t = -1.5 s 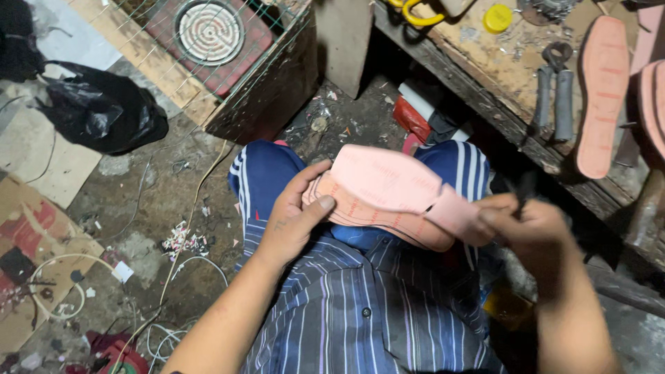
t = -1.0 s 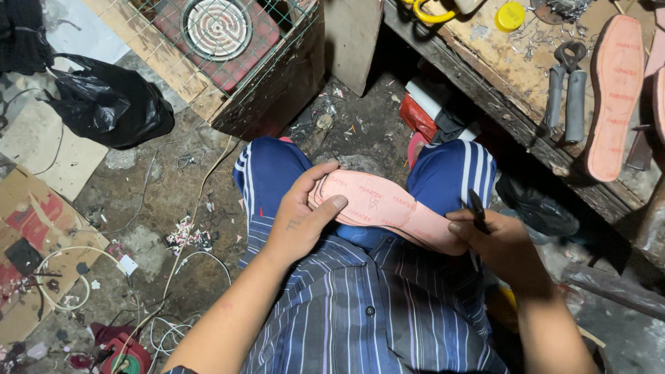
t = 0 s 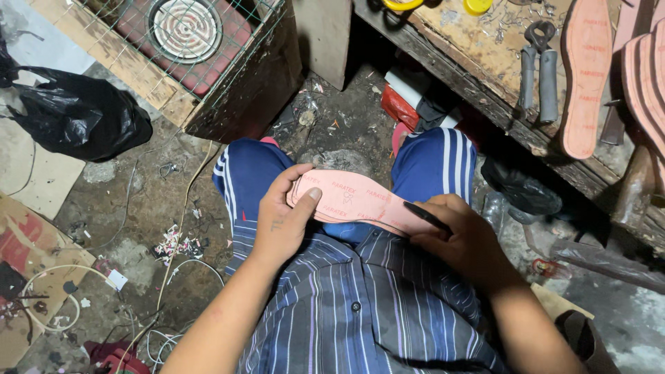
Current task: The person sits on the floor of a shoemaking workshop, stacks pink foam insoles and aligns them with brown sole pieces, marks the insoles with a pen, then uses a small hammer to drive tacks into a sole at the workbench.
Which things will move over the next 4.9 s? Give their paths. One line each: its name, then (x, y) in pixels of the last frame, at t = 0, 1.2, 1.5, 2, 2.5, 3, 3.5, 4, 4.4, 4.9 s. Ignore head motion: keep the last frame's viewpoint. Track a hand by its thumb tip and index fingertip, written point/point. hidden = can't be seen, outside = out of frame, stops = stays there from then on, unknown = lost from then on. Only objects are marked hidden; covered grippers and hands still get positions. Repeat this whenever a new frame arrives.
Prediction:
pink notched insole template: (366, 203) (362, 202) (364, 200) (385, 185) (636, 64) (370, 200) stops
black pen: (428, 218) (443, 217) (456, 228) (434, 208) (644, 141) (423, 222) (420, 222) (427, 218) (445, 224) (442, 222)
pink insole with brown edge: (362, 210) (358, 209) (359, 208) (465, 152) (603, 79) (591, 82) stops
pink insole with brown edge: hidden hidden hidden (364, 207) (378, 204) (363, 210) stops
left hand: (316, 192)/(311, 169) (317, 195)/(311, 171) (317, 192)/(311, 169) (311, 190)/(314, 155) (316, 201)/(308, 154) (328, 204)/(318, 161) (327, 200)/(320, 167) (321, 200)/(317, 173) stops
right hand: (417, 242)/(415, 207) (410, 211)/(405, 203) (411, 218)/(411, 212) (412, 219)/(408, 189) (626, 110)/(663, 91) (398, 232)/(406, 200) (395, 230)/(402, 198) (403, 232)/(412, 197) (411, 225)/(406, 217) (409, 219)/(405, 217)

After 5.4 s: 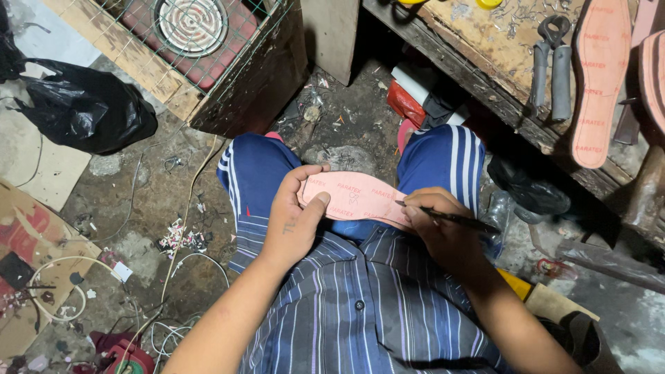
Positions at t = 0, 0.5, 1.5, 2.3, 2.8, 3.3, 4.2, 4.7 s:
pink notched insole template: (368, 198) (371, 199) (602, 69) (368, 193) (366, 195) (364, 196) stops
black pen: (447, 216) (424, 212) (634, 137) (426, 216) (423, 218) (421, 225) (434, 221) (440, 216)
pink insole with brown edge: (364, 206) (367, 207) hidden (601, 78) stops
pink insole with brown edge: hidden hidden (374, 203) (366, 200) (364, 201) (362, 202) stops
left hand: (325, 197)/(319, 170) (304, 180)/(317, 164) (307, 183)/(316, 160) (321, 188)/(314, 156) (319, 189)/(314, 157) (318, 188)/(316, 162) stops
right hand: (413, 210)/(410, 208) (395, 231)/(410, 191) (597, 136)/(625, 121) (396, 223)/(410, 198) (392, 224)/(404, 200) (395, 229)/(403, 208) (400, 222)/(398, 215) (410, 211)/(403, 205)

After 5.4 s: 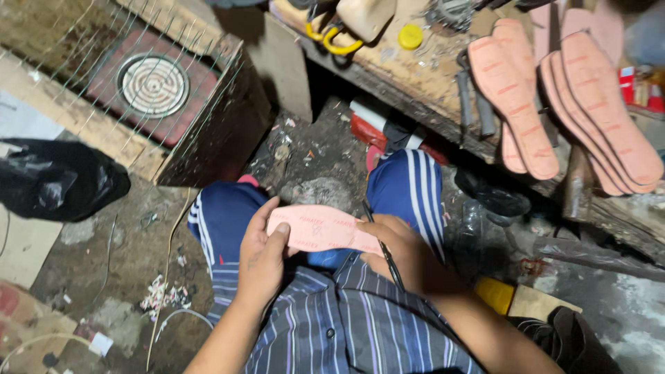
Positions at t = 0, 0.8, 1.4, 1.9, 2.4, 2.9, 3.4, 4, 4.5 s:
pink notched insole template: (330, 231) (534, 76) (656, 25) (664, 32) stops
black pen: (384, 249) (540, 142) outside (515, 116) (517, 107) (390, 26) (404, 19) stops
pink insole with brown edge: (328, 236) (511, 88) (523, 105) (511, 74) (518, 72) (537, 97) stops
stack of pink and brown insoles: (601, 114) (601, 114) (601, 114) (601, 114) (601, 114) (601, 114) (601, 114) (624, 116) outside
small wooden-handled hammer: (578, 182) hidden hidden hidden hidden hidden hidden (604, 176) (639, 162)
left hand: (285, 225)/(281, 199) (239, 198)/(233, 183) (258, 183)/(254, 170) (258, 183)/(257, 168) (262, 181)/(262, 166) (262, 183)/(260, 170) (258, 184)/(258, 171) (314, 171)/(308, 157) (331, 193)/(330, 178)
right hand: (368, 258)/(362, 222) (519, 134)/(550, 117) (633, 82)/outside (508, 124)/(518, 84) (513, 102)/(527, 64) (409, 44)/outside (510, 165)/(515, 154) (605, 194)/(585, 200) outside/(601, 180)

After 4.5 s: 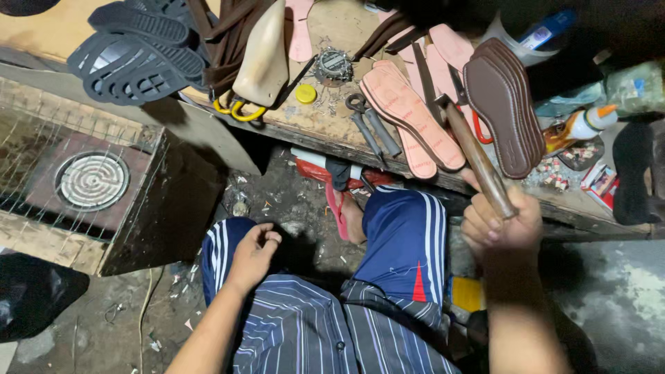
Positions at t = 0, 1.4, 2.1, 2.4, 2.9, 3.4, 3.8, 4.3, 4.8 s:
pink insole with brown edge: (412, 145) (419, 81) (419, 73) stops
pink insole with brown edge: (408, 121) (444, 99) stops
pink insole with brown edge: (414, 116) (466, 104) (473, 89) stops
small wooden-handled hammer: (476, 156) (427, 222) (427, 220) (423, 218) (423, 218) (423, 218) (424, 219) (415, 219) (417, 215)
grey-handled pincers: (371, 127) (371, 127) (397, 84) (440, 94) (448, 87) stops
left hand: (277, 236)/(275, 223) (436, 149)/(436, 111) (398, 136)/(412, 119) (449, 147)/(465, 115) (379, 125)/(380, 111) (372, 117)/(376, 111) (296, 129)/(298, 128) (341, 127)/(342, 124) (342, 125)/(335, 117)
right hand: (516, 185)/(464, 174) (419, 231)/(432, 227) (418, 229)/(430, 225) (414, 226)/(427, 224) (412, 226)/(426, 223) (412, 225)/(426, 222) (413, 228)/(427, 225) (406, 226)/(422, 220) (408, 216)/(400, 207)

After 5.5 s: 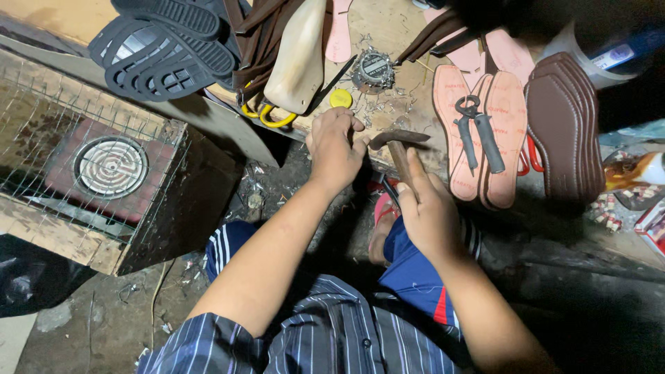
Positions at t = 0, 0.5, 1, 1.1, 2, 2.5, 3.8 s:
small wooden-handled hammer: (402, 164) (404, 167) (408, 173) (411, 176) (409, 171) (411, 166) (409, 162)
left hand: (367, 142)/(359, 129) (365, 142)/(359, 129) (369, 140)/(368, 131) (370, 139)/(368, 133) stops
right hand: (403, 187)/(413, 150) (404, 193)/(412, 159) (405, 198)/(416, 166) (408, 200)/(420, 167) (405, 198)/(416, 161) (411, 196)/(421, 156) (411, 190)/(420, 150)

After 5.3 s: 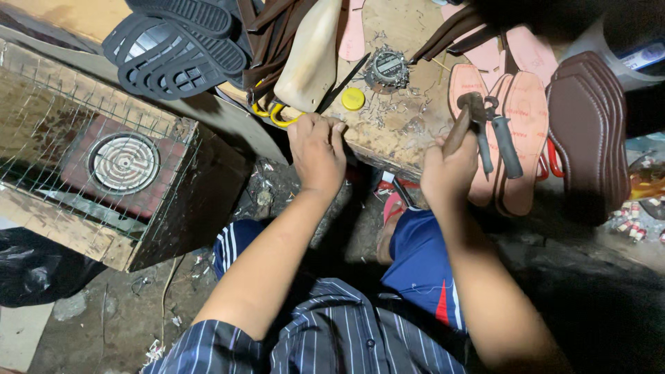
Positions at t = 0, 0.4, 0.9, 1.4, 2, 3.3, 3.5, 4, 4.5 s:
small wooden-handled hammer: (460, 127) (449, 131) (448, 130) (449, 130) (449, 130) (443, 130) (442, 130) (458, 135) (421, 175)
cream shoe last: (310, 56) (310, 56) (310, 56) (311, 37) stops
left hand: (338, 128)/(337, 127) (338, 129)/(335, 128) (351, 104)/(346, 97) (326, 94)/(320, 92) (315, 112)/(318, 91) (372, 126)/(365, 125) (377, 143)/(374, 137) (358, 135)/(361, 132) (371, 132)/(363, 131)
right hand: (438, 145)/(452, 130) (431, 149)/(444, 139) (430, 149)/(442, 141) (430, 150)/(444, 140) (430, 154)/(444, 141) (426, 154)/(443, 138) (426, 153)/(443, 137) (433, 156)/(451, 131) (405, 195)/(413, 179)

